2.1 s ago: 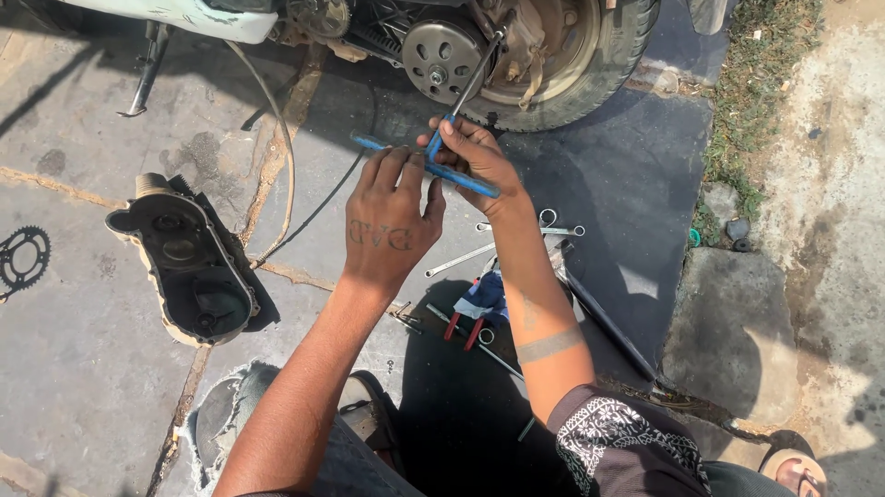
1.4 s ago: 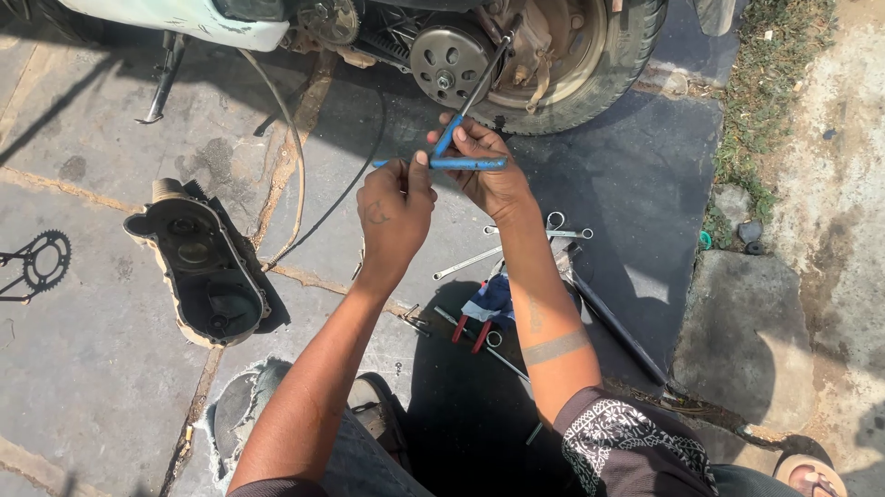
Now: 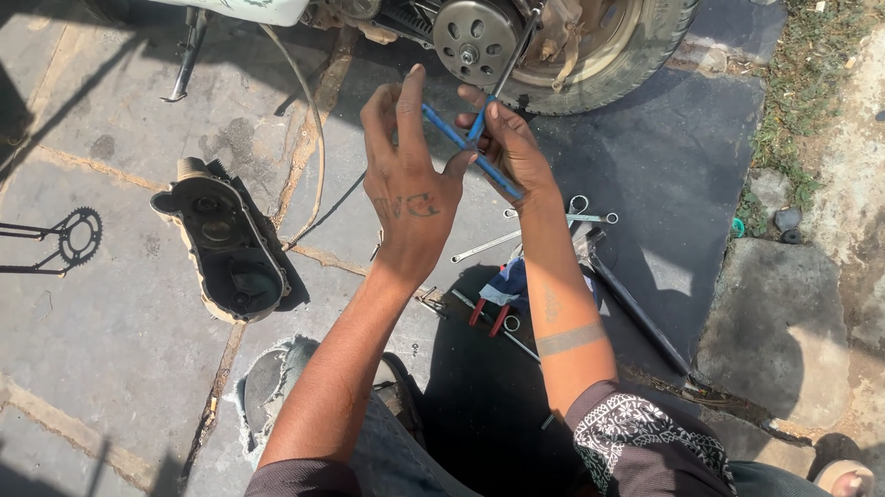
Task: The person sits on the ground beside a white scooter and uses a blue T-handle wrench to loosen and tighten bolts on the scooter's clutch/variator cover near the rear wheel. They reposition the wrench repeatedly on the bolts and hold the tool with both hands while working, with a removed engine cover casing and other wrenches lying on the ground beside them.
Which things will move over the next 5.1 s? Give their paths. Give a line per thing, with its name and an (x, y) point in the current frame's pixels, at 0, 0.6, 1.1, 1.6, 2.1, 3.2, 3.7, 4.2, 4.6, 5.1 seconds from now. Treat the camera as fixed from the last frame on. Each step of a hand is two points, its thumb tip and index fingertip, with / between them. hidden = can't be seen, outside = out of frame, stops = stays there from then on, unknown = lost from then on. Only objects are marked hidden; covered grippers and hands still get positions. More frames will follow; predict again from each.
blue T-handle wrench: (477, 127) (478, 131) (470, 117) (457, 138) (476, 122) (490, 118) (488, 120) (490, 125) (488, 123) (484, 130)
left hand: (468, 154)/(416, 75) (460, 156)/(428, 76) (447, 159)/(409, 85) (454, 152)/(450, 105) (473, 161)/(432, 116) (487, 156)/(436, 80) (464, 133)/(398, 83) (476, 154)/(466, 127) (479, 130)/(477, 172) (490, 161)/(472, 161)
right hand: (496, 103)/(467, 92) (497, 102)/(475, 96) (484, 105)/(465, 92) (484, 101)/(469, 105) (493, 102)/(467, 81) (512, 88)/(481, 75) (500, 101)/(479, 84) (505, 99)/(482, 89) (505, 105)/(479, 86) (493, 113)/(476, 96)

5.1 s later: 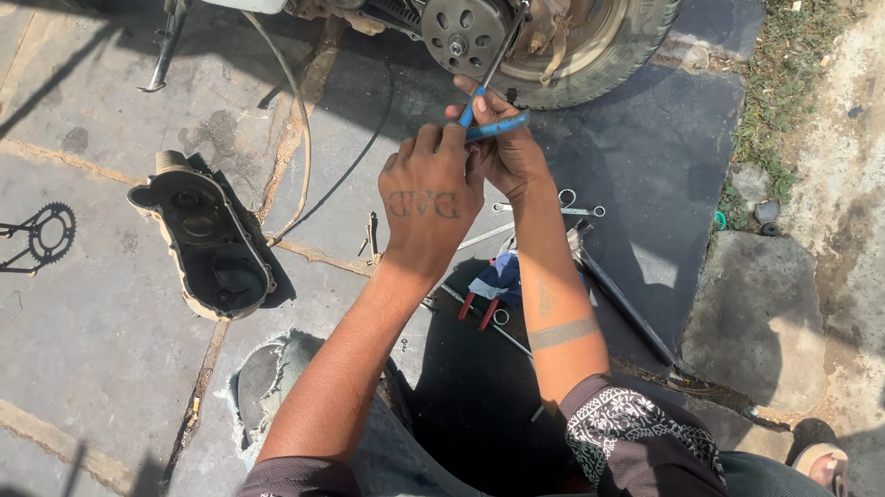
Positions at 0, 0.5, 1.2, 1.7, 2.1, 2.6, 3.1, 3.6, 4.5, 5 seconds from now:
blue T-handle wrench: (469, 116) (468, 106) (475, 110) (480, 104) (478, 112) (476, 100) (477, 97) (472, 99) stops
left hand: (475, 148)/(457, 147) (446, 108)/(443, 136) (473, 130)/(463, 145) (473, 133)/(460, 142) (445, 134)/(443, 121) (470, 123)/(459, 151) (456, 154)/(465, 122) (451, 147)/(454, 103) (455, 138)/(453, 126) (483, 113)/(457, 152)
right hand: (478, 98)/(460, 80) (481, 90)/(457, 70) (497, 83)/(471, 69) (490, 94)/(470, 74) (498, 94)/(473, 79) (494, 81)/(468, 68) (490, 100)/(473, 73) (490, 85)/(467, 75) (482, 75)/(462, 55) (477, 72)/(460, 59)

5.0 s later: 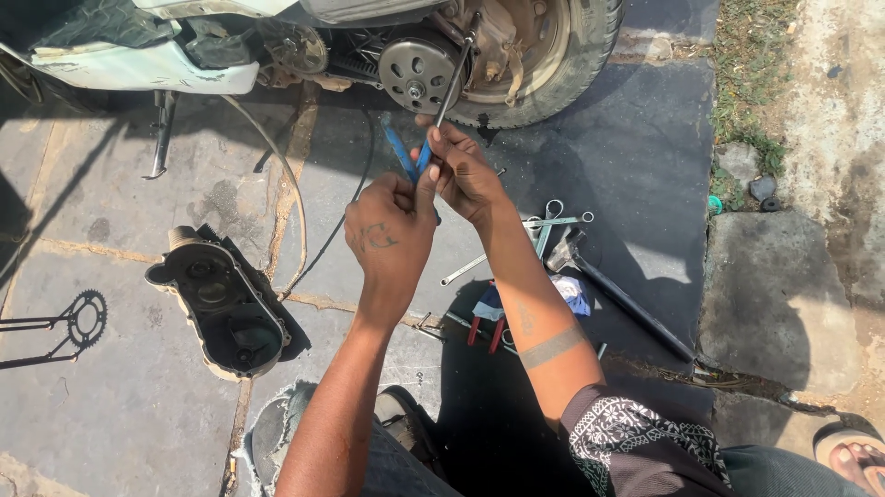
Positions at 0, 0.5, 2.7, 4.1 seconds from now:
blue T-handle wrench: (425, 157) (417, 160) (437, 136) (426, 147)
left hand: (434, 169)/(422, 204) (429, 191)/(411, 176) (442, 193)/(439, 186) (423, 197)/(402, 161)

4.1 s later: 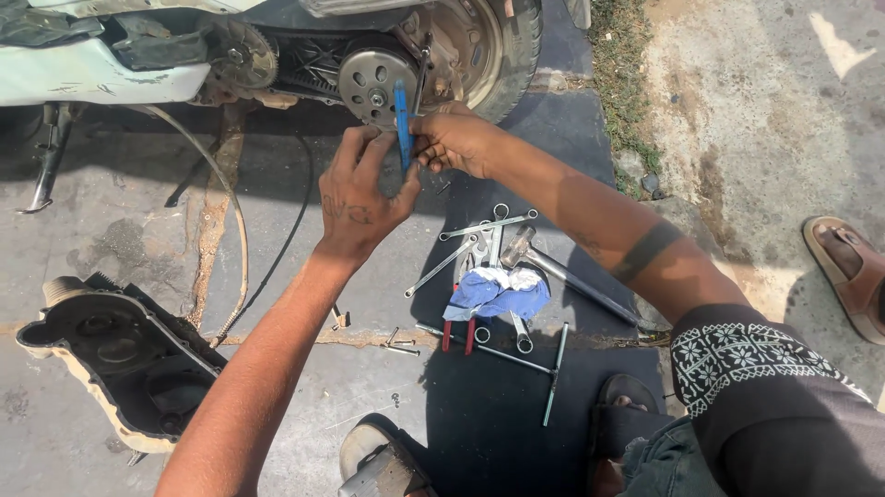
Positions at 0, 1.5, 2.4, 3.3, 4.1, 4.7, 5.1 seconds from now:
left hand: (411, 172)/(394, 134) (406, 168)/(415, 128) (410, 164)/(392, 149) (415, 169)/(417, 166) (388, 151)/(400, 137) (401, 161)/(420, 135) (418, 179)/(401, 167)
right hand: (405, 124)/(407, 137) (400, 114)/(401, 139) (406, 110)/(405, 124) (405, 96)/(401, 109) (393, 116)/(399, 126) (393, 109)/(395, 121) (399, 106)/(401, 120)

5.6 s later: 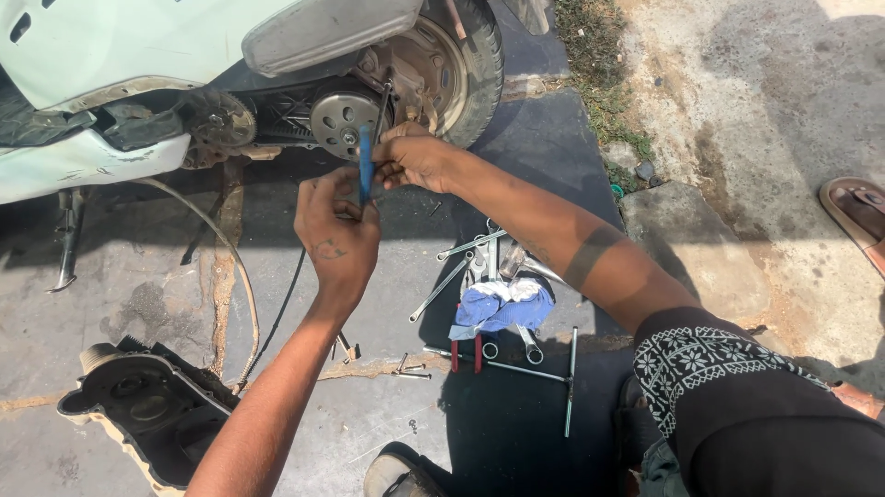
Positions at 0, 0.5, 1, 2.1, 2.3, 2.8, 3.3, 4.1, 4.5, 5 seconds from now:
blue T-handle wrench: (368, 163) (372, 168) (376, 174) (381, 176) (377, 176) (387, 177) (385, 167) (381, 162) (380, 181) (367, 173)
left hand: (370, 202)/(353, 178) (393, 200)/(360, 196) (362, 203)/(365, 192) (404, 202)/(408, 223) (388, 190)/(392, 209) (395, 209)/(383, 205) (388, 201)/(377, 178) (384, 199)/(372, 202) (377, 190)/(353, 170) (398, 210)/(411, 180)
right hand: (358, 150)/(367, 163) (364, 144)/(372, 153) (366, 146)/(372, 153) (366, 149)/(375, 158) (364, 147)/(372, 155) (371, 152)/(379, 155) (372, 151)/(372, 158) (369, 137)/(380, 148) (370, 163)/(372, 162) (367, 151)/(368, 149)

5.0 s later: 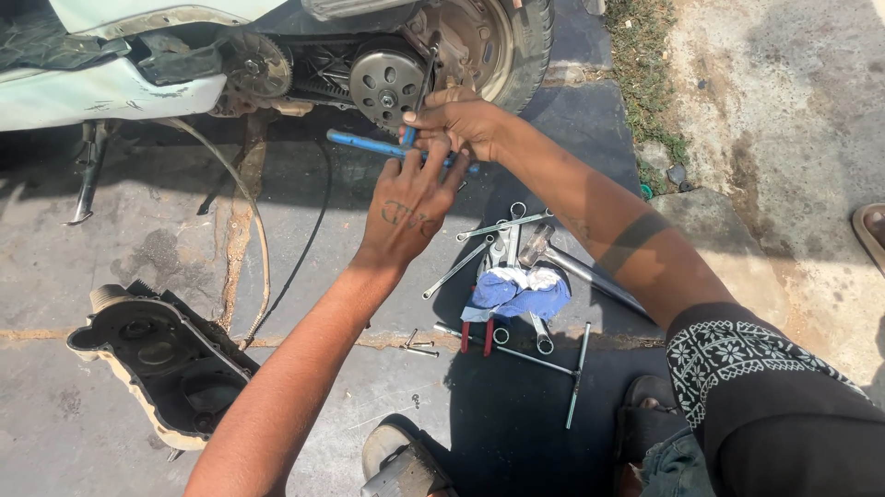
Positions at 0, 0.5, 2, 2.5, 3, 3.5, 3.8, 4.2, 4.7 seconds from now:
blue T-handle wrench: (408, 138) (410, 107) (412, 131) (424, 147) (432, 132) (428, 134) (419, 148) (407, 143) (414, 138)
left hand: (438, 179)/(455, 149) (417, 190)/(404, 175) (421, 168)/(392, 152) (411, 164)/(408, 139) (418, 170)/(402, 135) (426, 178)/(390, 144) (409, 185)/(418, 160) (397, 171)/(404, 151) (410, 175)/(422, 155)
right hand: (408, 116)/(408, 115) (412, 104)/(406, 103) (422, 114)/(423, 121) (433, 113)/(429, 120) (424, 110)/(423, 118) (435, 105)/(437, 109) (416, 120)/(414, 122) stops

